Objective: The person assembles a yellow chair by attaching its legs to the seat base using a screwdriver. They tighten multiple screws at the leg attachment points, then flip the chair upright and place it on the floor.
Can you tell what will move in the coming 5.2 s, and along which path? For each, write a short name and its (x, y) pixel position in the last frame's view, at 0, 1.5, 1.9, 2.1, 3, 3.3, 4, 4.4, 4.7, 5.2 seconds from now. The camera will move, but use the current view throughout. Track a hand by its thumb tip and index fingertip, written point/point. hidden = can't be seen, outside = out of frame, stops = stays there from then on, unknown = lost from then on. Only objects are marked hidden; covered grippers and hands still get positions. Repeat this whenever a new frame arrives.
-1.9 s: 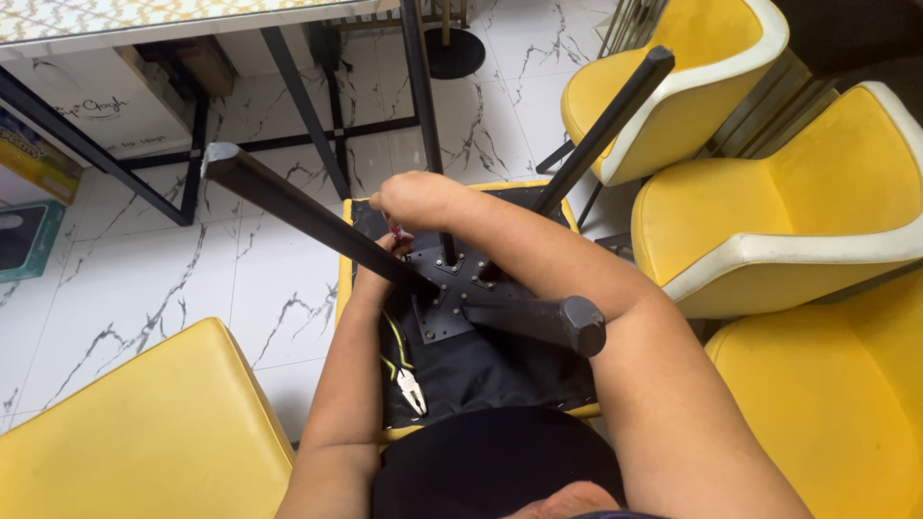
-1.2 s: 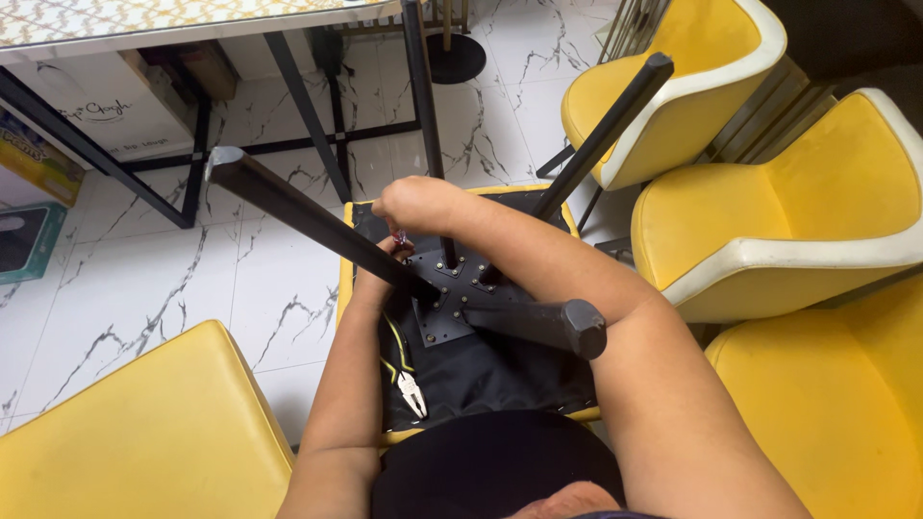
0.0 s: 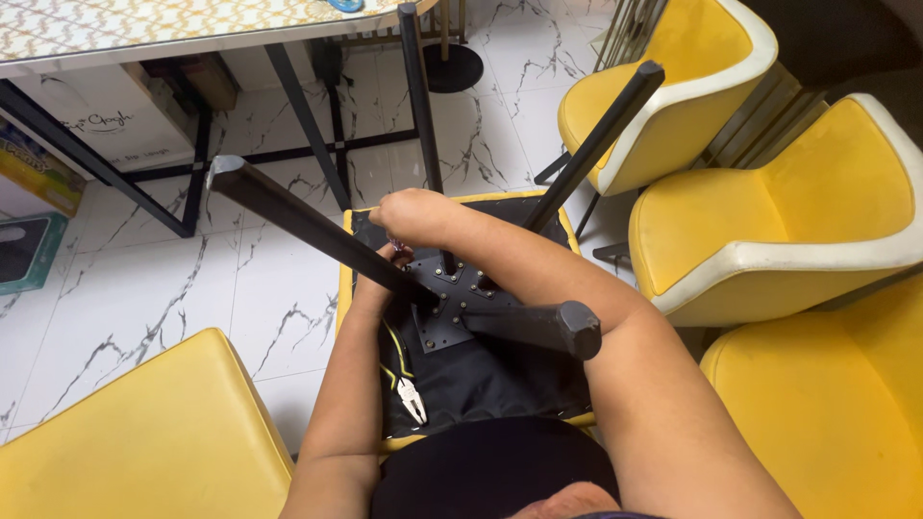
right hand: (393, 236)/(390, 225) (376, 230)/(383, 220) (377, 233)/(386, 222) (371, 229)/(386, 217) (383, 233)/(386, 227) (374, 235)/(384, 224) (387, 232)/(391, 217) (381, 230)/(397, 214) (393, 232)/(392, 226) (389, 229)/(395, 220)

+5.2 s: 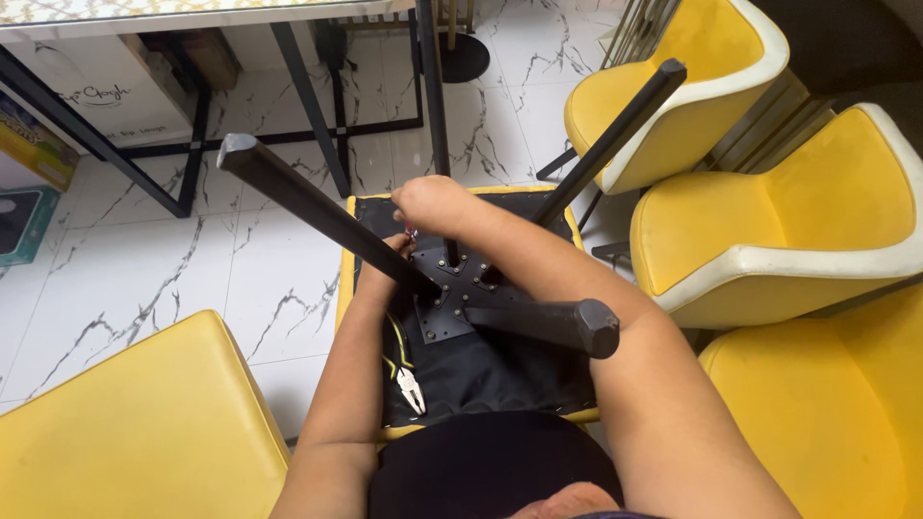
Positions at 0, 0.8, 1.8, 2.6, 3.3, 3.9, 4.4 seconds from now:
right hand: (399, 217)/(406, 209) (398, 227)/(400, 210) (394, 218)/(404, 206) (407, 229)/(409, 218) (402, 215)/(422, 213) (376, 206)/(385, 219) (387, 176)/(400, 207)

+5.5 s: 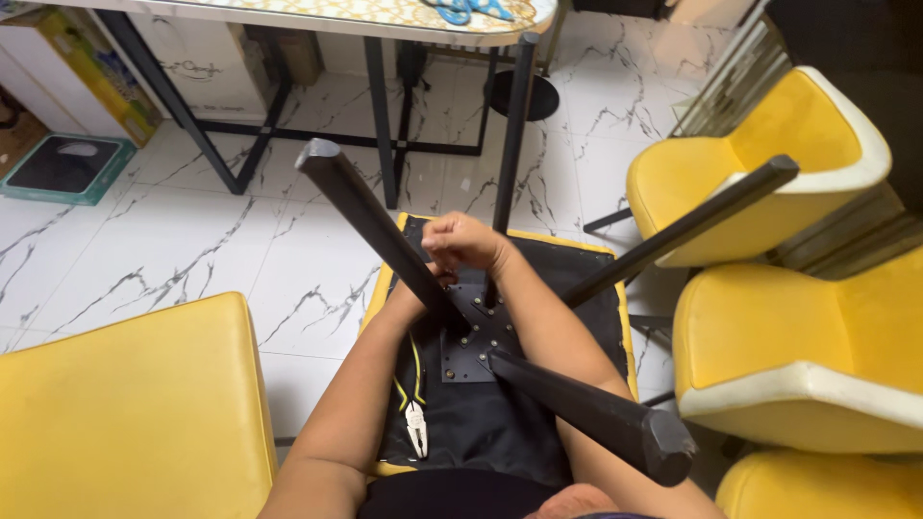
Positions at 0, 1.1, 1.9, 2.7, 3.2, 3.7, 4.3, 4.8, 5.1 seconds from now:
red-handled screwdriver: (447, 271) (443, 264) (446, 255) (446, 260) (448, 265) (449, 258) (448, 260) (450, 261) (450, 251)
right hand: (426, 233)/(438, 246) (413, 227)/(422, 239) (419, 227)/(430, 242) (423, 217)/(434, 238) (421, 233)/(434, 249) (425, 215)/(435, 233) stops

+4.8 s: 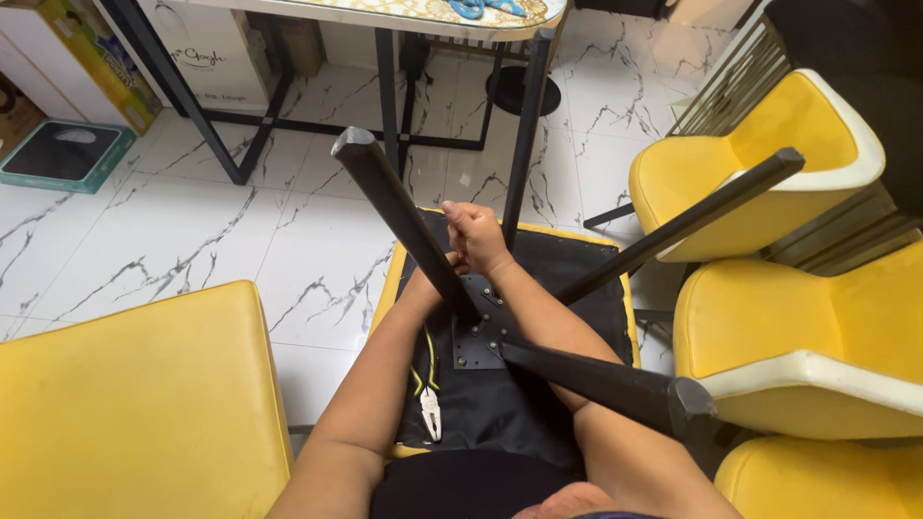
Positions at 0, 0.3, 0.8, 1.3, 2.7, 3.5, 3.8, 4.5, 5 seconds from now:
red-handled screwdriver: (463, 254) (463, 243) (472, 250) (468, 252) (459, 257) (545, 357) (585, 404) (629, 414) hidden
left hand: (465, 270)/(463, 267) (468, 269)/(464, 264) (465, 268)/(471, 264) (467, 270)/(466, 264) (463, 254)/(463, 244) (412, 363)/(392, 321) (443, 375)/(410, 325) (406, 381)/(426, 361) (413, 389)/(427, 377)
right hand: (449, 207)/(460, 232) (444, 207)/(445, 235) (475, 203)/(470, 233) (457, 204)/(463, 232) (442, 209)/(448, 235) (620, 327)/(619, 324) (506, 423)/(519, 412) (539, 406)/(550, 399) (510, 417)/(503, 384)

